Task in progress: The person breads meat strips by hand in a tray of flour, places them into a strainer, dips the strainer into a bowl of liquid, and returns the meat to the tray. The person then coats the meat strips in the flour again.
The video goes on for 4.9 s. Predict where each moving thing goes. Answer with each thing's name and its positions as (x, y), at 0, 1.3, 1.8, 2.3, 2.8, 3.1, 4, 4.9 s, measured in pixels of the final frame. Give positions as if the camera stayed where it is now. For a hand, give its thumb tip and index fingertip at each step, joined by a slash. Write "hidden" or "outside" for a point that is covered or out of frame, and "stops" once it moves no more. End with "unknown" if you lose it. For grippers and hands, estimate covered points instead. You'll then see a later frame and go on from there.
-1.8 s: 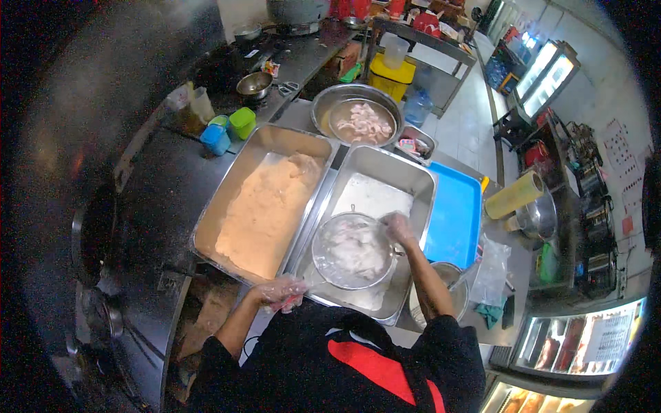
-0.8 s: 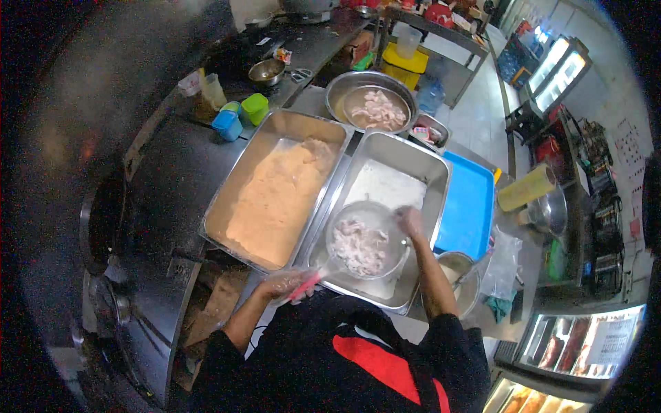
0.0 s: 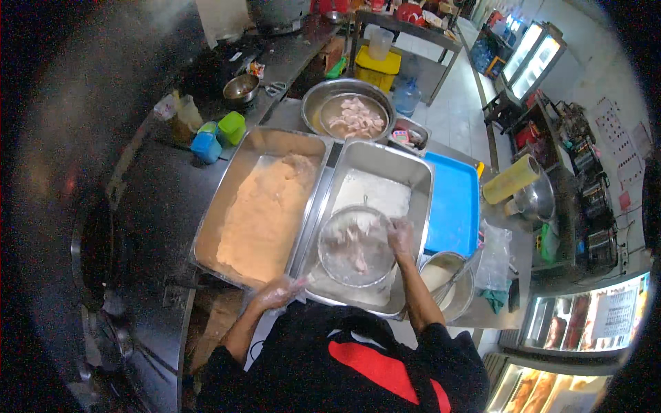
batch of floured meat strips: (358, 243) (357, 243) (361, 245) (366, 239) (358, 245) (351, 251) (346, 250) (362, 252)
right hand: (389, 221)/(391, 223) (390, 229)/(395, 223) (397, 230)/(402, 225) (395, 234)/(399, 230) (383, 221)/(386, 213) (389, 211)/(386, 206) (391, 220)/(394, 217) (393, 229)/(399, 231)

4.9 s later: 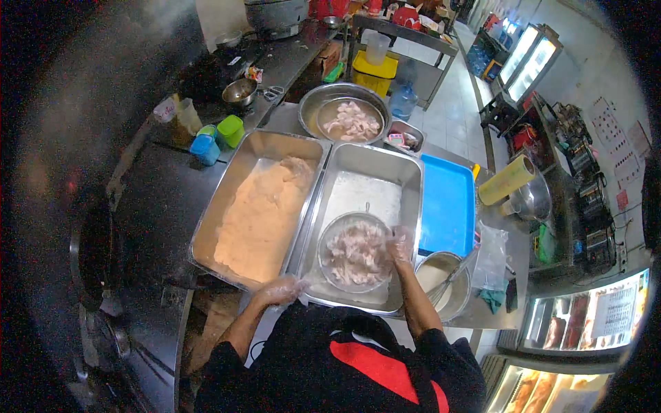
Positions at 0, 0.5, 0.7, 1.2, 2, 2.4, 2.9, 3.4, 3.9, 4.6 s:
round mesh sieve with red handle: (356, 252) (354, 247) (354, 251) (356, 249) (347, 251) (362, 243) (355, 250) (359, 248) (356, 248) (365, 240)
batch of floured meat strips: (357, 253) (354, 245) (355, 248) (361, 244) (358, 245) (362, 240) (360, 236) (363, 246) (360, 248) (358, 253)
left hand: (303, 288)/(296, 292) (298, 285)/(292, 287) (296, 281)/(292, 285) (302, 280)/(288, 288) (305, 283)/(299, 296) (303, 290)/(303, 286) (300, 279)/(286, 286) (299, 279)/(285, 282) (301, 274)/(289, 281) (298, 284)/(294, 286)
right hand: (389, 230)/(394, 233) (389, 229)/(394, 226) (385, 231)/(389, 231) (389, 231)/(393, 231) (384, 217)/(389, 218) (396, 219)/(397, 215) (391, 232)/(395, 228) (397, 236)/(399, 235) (395, 234)/(397, 227) (390, 225)/(387, 224)

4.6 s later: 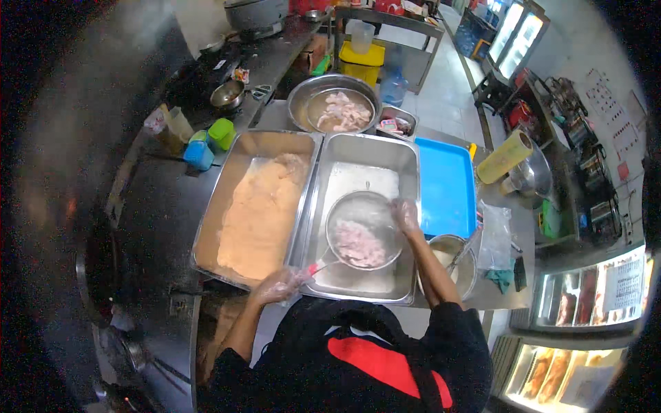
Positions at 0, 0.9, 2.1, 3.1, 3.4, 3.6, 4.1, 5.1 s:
round mesh sieve with red handle: (365, 230) (352, 236) stops
batch of floured meat strips: (358, 244) (353, 234) (356, 227) (353, 242) (345, 251) (342, 250) (364, 230) (340, 117)
left hand: (300, 280)/(298, 282) (305, 287)/(302, 289) (316, 282)/(305, 292) (316, 284)/(310, 291) (311, 283)/(304, 289) (307, 283)/(305, 287) (310, 281)/(305, 288) (318, 291)/(319, 292)
right hand: (388, 212)/(385, 212) (385, 208)/(387, 207) (354, 251)/(350, 241) (345, 254)/(344, 235) (341, 266)/(346, 239) (342, 261)/(348, 238) (367, 232)/(367, 230) (342, 109)/(343, 110)

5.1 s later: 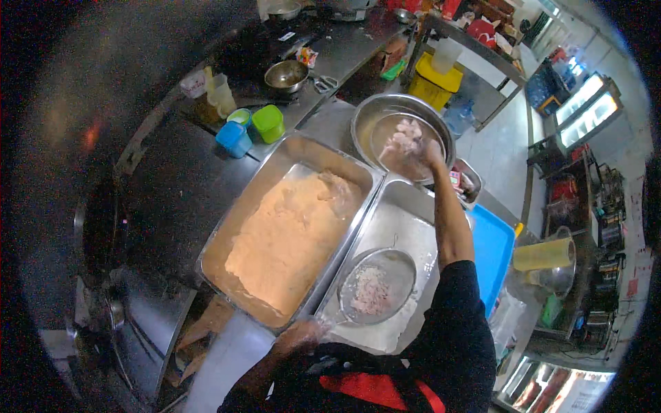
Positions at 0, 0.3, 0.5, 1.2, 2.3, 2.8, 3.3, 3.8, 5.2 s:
left hand: (324, 332)/(324, 330) (326, 330)/(324, 332) (328, 327)/(325, 325) (332, 319)/(327, 317) (334, 320)/(330, 318) (335, 325)/(328, 326) (333, 324)/(328, 324) (334, 324)/(324, 327) (324, 329)/(322, 332)
right hand: (415, 141)/(415, 141) (425, 210)/(426, 207) (376, 292)/(379, 281) (375, 290)/(384, 279) (388, 293)/(394, 285) (384, 279)/(389, 276) (396, 282)/(407, 274) (384, 294)/(390, 293) (421, 203)/(421, 202)

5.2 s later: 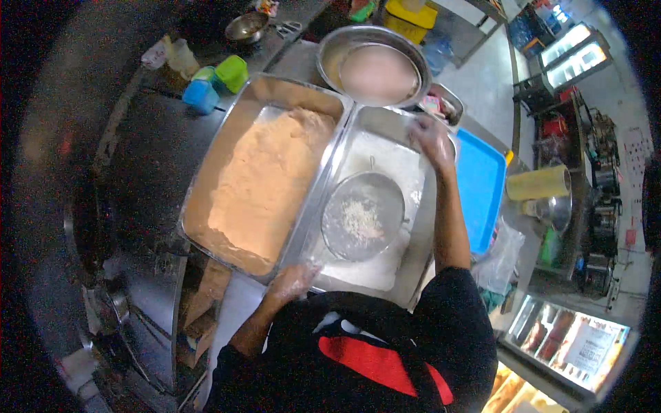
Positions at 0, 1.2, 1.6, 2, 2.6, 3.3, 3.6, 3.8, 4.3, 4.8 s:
round mesh sieve with red handle: (362, 216) (364, 216) (362, 220) (364, 221) (362, 220) (351, 227) (358, 221) stops
steel colander bowl: (378, 73) (394, 75) (387, 76) (379, 74) (385, 68) (369, 64) (380, 63) (386, 61) (415, 55) (422, 45)
batch of floured meat strips: (377, 75) (395, 75) (389, 75) (382, 75) (385, 71) (367, 67) (376, 67) (385, 66) (421, 62) (422, 50)
left hand: (317, 269)/(317, 273) (321, 265)/(317, 260) (317, 268)/(312, 268) (320, 270)/(318, 268) (318, 267)/(310, 270) (315, 273)/(299, 282) (316, 267)/(304, 273) (317, 265)/(308, 267) stops
right hand: (409, 127)/(410, 127) (425, 84)/(430, 88) (423, 68)/(422, 73) (414, 71)/(417, 75) (422, 82)/(427, 86) (410, 85)/(412, 88) (412, 87)/(412, 92) (420, 78)/(419, 82) (447, 37)/(447, 41) (459, 63)/(465, 52)

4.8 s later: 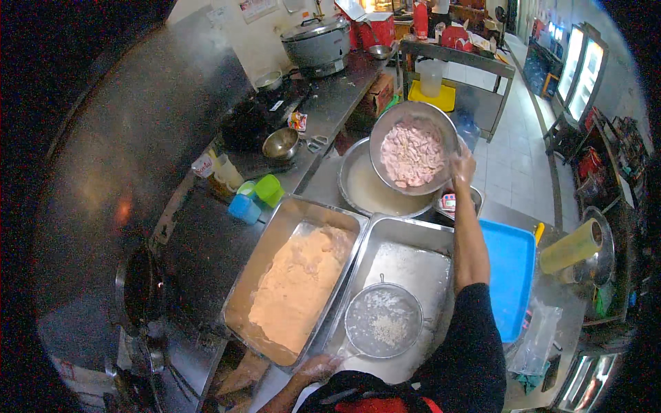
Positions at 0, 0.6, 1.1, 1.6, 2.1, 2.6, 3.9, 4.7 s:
steel colander bowl: (414, 148) (409, 146) (416, 139) (409, 141) (406, 125) (412, 156) (406, 160) (407, 140)
batch of floured meat strips: (412, 155) (401, 151) (410, 146) (404, 149) (411, 138) (413, 171) (392, 162) (410, 156)
right hand: (454, 153)/(458, 138) (437, 175)/(439, 172) (449, 166)/(451, 164) (446, 160)/(452, 154) (446, 114)/(449, 110) (429, 121)/(432, 123) (436, 180)/(437, 183) (423, 174)/(421, 172)

